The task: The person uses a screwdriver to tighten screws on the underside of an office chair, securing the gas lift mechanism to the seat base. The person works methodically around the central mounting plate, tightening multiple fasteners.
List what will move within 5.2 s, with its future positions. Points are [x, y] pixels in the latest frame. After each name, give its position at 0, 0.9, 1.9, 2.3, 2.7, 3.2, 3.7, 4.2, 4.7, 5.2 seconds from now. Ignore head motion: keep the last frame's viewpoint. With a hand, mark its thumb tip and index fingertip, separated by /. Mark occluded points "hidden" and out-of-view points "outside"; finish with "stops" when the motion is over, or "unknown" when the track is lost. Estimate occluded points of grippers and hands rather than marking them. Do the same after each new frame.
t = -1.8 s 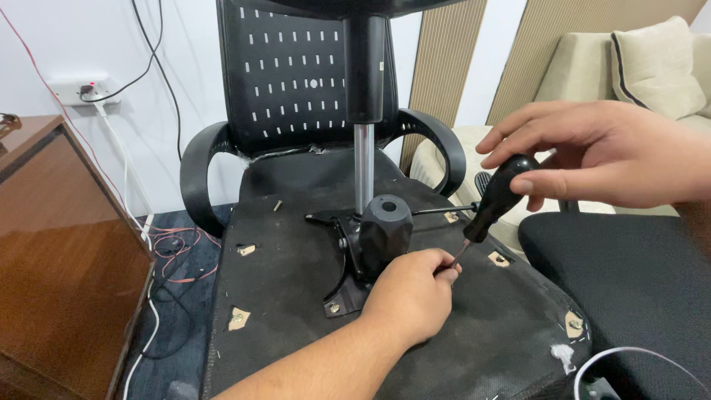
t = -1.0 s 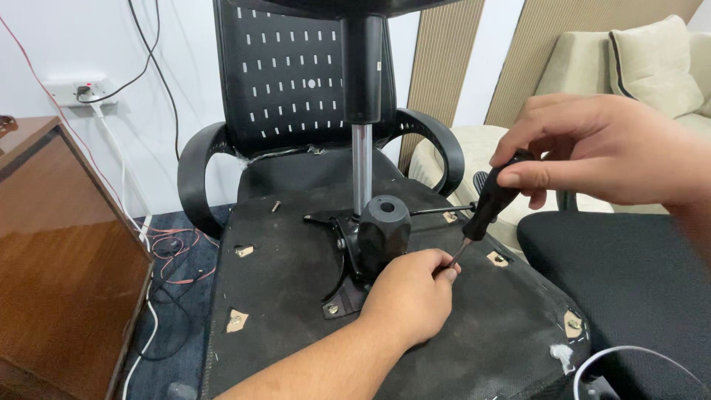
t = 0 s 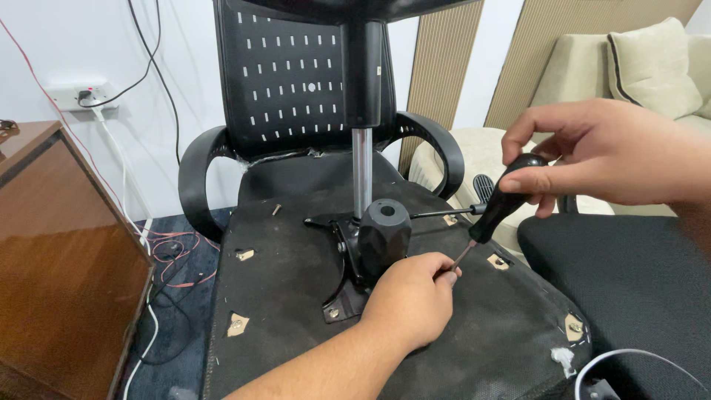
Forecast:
right hand: [518, 180]/[505, 162] [525, 183]/[491, 162] [531, 188]/[487, 171] [516, 195]/[496, 164] [526, 192]/[512, 164] [531, 198]/[490, 173] [519, 184]/[507, 156] [520, 189]/[484, 167] [526, 199]/[509, 168] [523, 201]/[484, 169]

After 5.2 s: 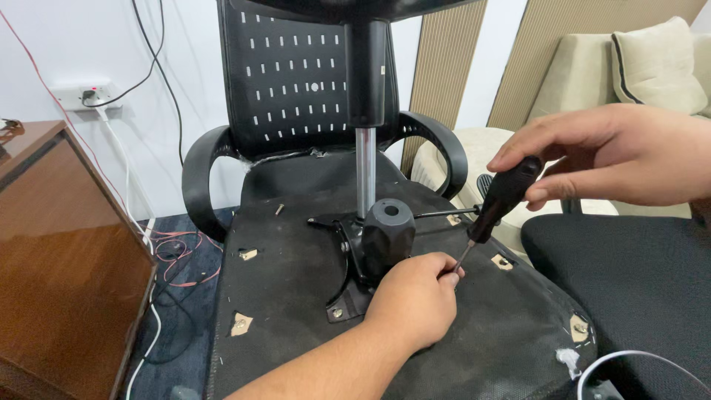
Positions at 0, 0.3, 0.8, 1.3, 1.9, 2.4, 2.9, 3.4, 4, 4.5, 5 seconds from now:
right hand: [528, 199]/[488, 167] [523, 201]/[493, 168] [540, 199]/[521, 171] [531, 203]/[496, 172] [530, 200]/[510, 167] [525, 194]/[487, 174] [521, 196]/[507, 163] [523, 209]/[492, 179] [529, 200]/[505, 165] [515, 221]/[484, 187] [518, 208]/[512, 182]

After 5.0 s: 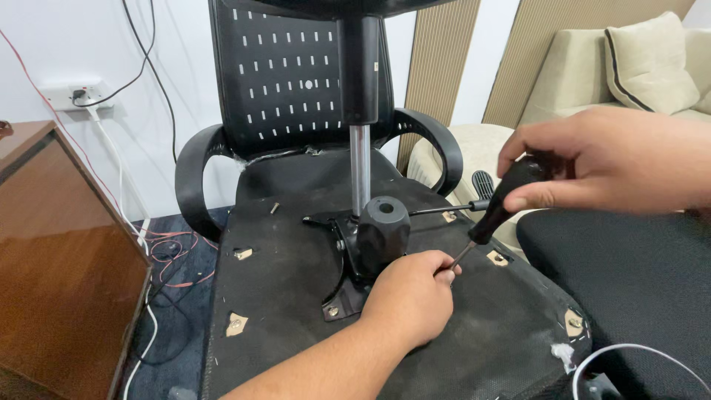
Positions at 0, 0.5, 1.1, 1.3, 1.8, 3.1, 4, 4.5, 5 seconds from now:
black-handled screwdriver: [493, 217] [529, 121] [471, 183] [459, 185] [450, 184] [443, 111] [342, 167] [336, 173] [327, 167]
left hand: [451, 271]/[455, 273] [454, 274]/[448, 245] [325, 205]/[315, 219] [285, 237]/[278, 223] [289, 243]/[291, 230] [290, 242]/[290, 230] [290, 239]/[290, 227] [290, 239]/[290, 227] [294, 241]/[288, 234]
right hand: [514, 206]/[508, 179] [599, 67]/[573, 57] [497, 159]/[499, 163] [493, 164]/[490, 167] [485, 171]/[489, 162] [475, 101]/[481, 88] [360, 145]/[360, 129] [351, 153]/[353, 138] [336, 150]/[337, 132]

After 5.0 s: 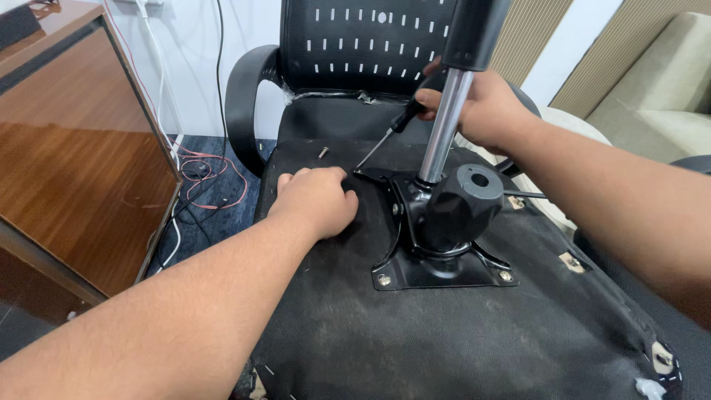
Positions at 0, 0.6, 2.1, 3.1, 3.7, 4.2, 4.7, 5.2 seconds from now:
black-handled screwdriver: [404, 118] [386, 101] [371, 115] [355, 111] [359, 103] [353, 113] [359, 113] [373, 112]
left hand: [347, 197]/[338, 188] [366, 151]/[360, 140] [407, 63]/[387, 52] [375, 72]/[350, 66] [371, 64]/[330, 68] [369, 73]/[330, 75] [377, 73]/[337, 72] [399, 79]/[370, 68]
right hand: [423, 99]/[426, 77] [400, 53]/[394, 58] [482, 82]/[454, 77] [528, 212]/[478, 200] [511, 216]/[470, 206] stops

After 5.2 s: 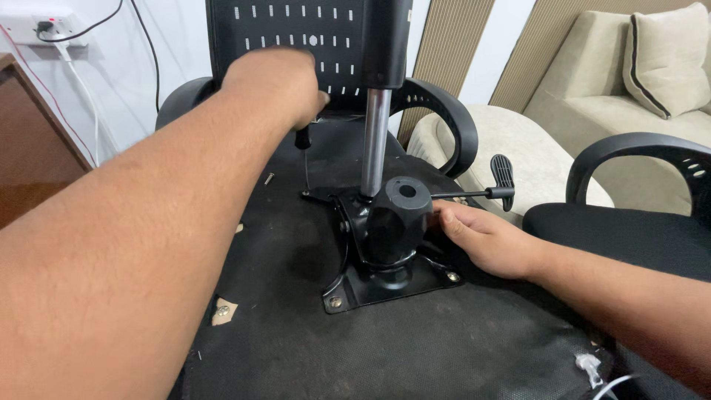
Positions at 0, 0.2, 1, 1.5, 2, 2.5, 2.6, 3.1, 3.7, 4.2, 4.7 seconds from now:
black-handled screwdriver: [302, 136] [302, 133] [290, 129] [291, 131] [290, 132] [292, 133] [291, 133] [296, 131] [292, 133] stops
left hand: [321, 101]/[293, 94] [322, 105]/[293, 95] [293, 80]/[268, 77] [293, 82]/[269, 74] [287, 87]/[271, 84] [292, 86]/[273, 81] [295, 87]/[272, 81] [317, 95]/[285, 93] [302, 89]/[278, 87] [288, 86]/[273, 82] [282, 98]/[273, 85]

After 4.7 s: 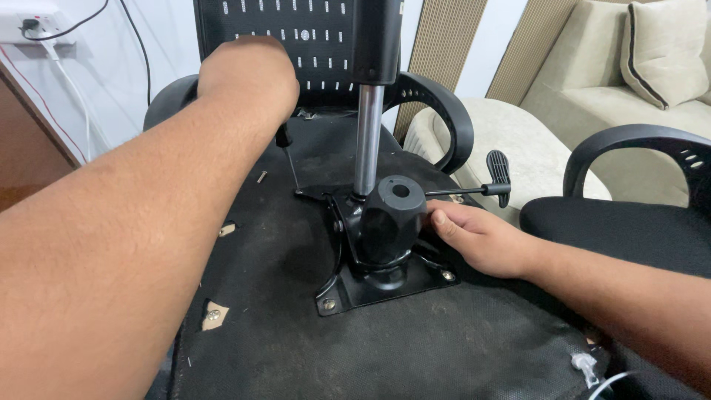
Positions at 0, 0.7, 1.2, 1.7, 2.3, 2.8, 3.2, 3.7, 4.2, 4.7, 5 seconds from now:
black-handled screwdriver: [282, 136] [290, 128] [296, 127] [309, 86] [433, 120] [488, 121] [451, 133] [448, 145] [473, 150] [465, 155] [438, 192]
left hand: [271, 95]/[261, 81] [308, 92]/[279, 88] [313, 98]/[295, 91] [327, 104]/[295, 76] [482, 131]/outside [342, 179]/[352, 166] [355, 177]/[356, 175] [265, 180]/[267, 172] [245, 180]/[241, 173] [324, 170]/[331, 170] [320, 174]/[325, 175]
right hand: [433, 216]/[406, 226] [437, 216]/[409, 227] [437, 215]/[411, 227] [463, 168]/[448, 159] [435, 150]/[467, 82] [516, 103]/[538, 84] [478, 129]/[498, 102] [469, 143]/[482, 115] [490, 127]/[510, 94] [443, 174]/[448, 165] [430, 209]/[412, 190]

